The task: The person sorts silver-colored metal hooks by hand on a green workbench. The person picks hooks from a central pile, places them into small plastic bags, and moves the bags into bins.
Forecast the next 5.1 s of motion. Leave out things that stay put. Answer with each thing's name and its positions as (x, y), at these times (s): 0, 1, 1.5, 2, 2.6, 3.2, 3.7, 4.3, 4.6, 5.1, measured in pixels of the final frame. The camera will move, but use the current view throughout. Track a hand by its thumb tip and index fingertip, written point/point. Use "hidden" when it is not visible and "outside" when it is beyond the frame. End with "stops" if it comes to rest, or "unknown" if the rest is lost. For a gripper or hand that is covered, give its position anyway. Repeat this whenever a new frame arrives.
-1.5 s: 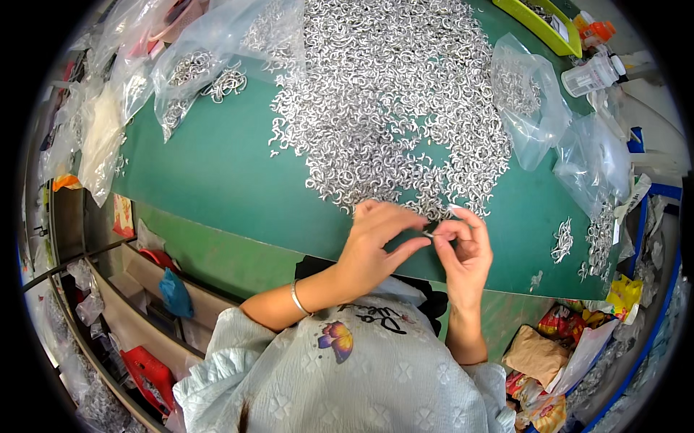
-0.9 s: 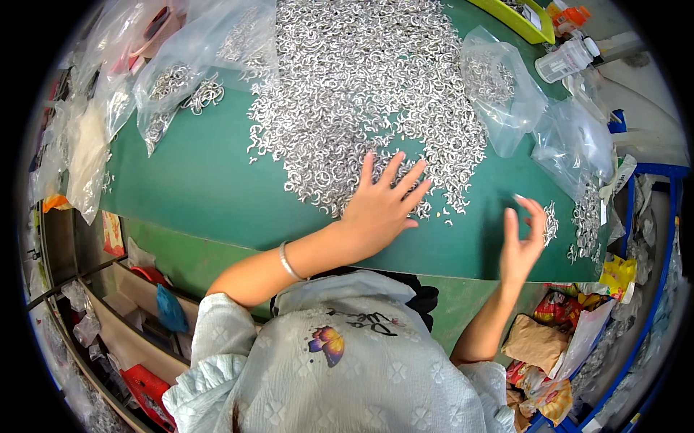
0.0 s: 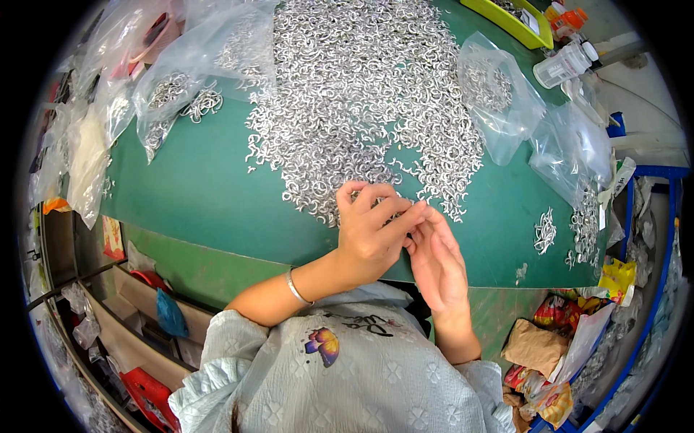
small silver metal hook: hidden hidden hidden hidden hidden hidden hidden hidden (430, 203) (514, 214)
left hand: (399, 223)/(423, 205) (357, 223)/(361, 184) (337, 152)/(346, 143) (342, 228)/(345, 210) (340, 150)/(347, 140) (367, 145)/(369, 139) (410, 186)/(420, 182) (389, 190)/(397, 186) (412, 204)/(419, 195) (453, 166)/(469, 148)
right hand: (436, 236)/(419, 204) (373, 195)/(373, 169) (393, 208)/(396, 182) (398, 222)/(410, 213) (420, 228)/(411, 217) (440, 239)/(453, 219) (423, 189)/(439, 173) (456, 213)/(464, 201) (436, 214)/(446, 200) (504, 215)/(512, 207)

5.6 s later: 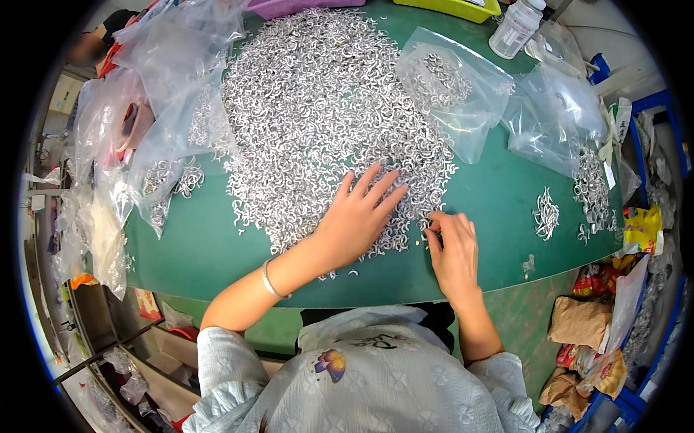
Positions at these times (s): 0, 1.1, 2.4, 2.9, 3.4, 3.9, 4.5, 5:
small silver metal hook: (427, 222) (498, 207) hidden hidden hidden hidden hidden hidden
small silver metal hook: hidden hidden hidden hidden (436, 209) (412, 187) (516, 201) hidden
left hand: (384, 218)/(403, 188) (390, 249)/(402, 216) (422, 216)/(428, 185) (387, 237)/(407, 214) (326, 240)/(336, 221) (365, 255)/(373, 230) (365, 243)/(371, 218) (356, 251)/(359, 227)
right hand: (432, 231)/(432, 215) (496, 210)/(499, 197) (522, 201)/(523, 191) (427, 219)/(432, 183) (436, 217)/(438, 194) (419, 196)/(415, 177) (515, 207)/(526, 194) (399, 233)/(395, 209)

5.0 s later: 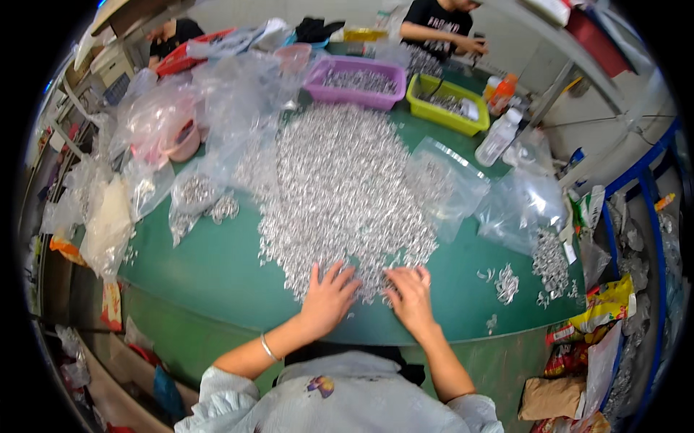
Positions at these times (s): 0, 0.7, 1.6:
left hand: (352, 301)/(359, 281) (350, 295)/(354, 280) (347, 301)/(348, 290)
right hand: (389, 290)/(390, 270) (388, 290)/(392, 270) (370, 297)/(380, 273)

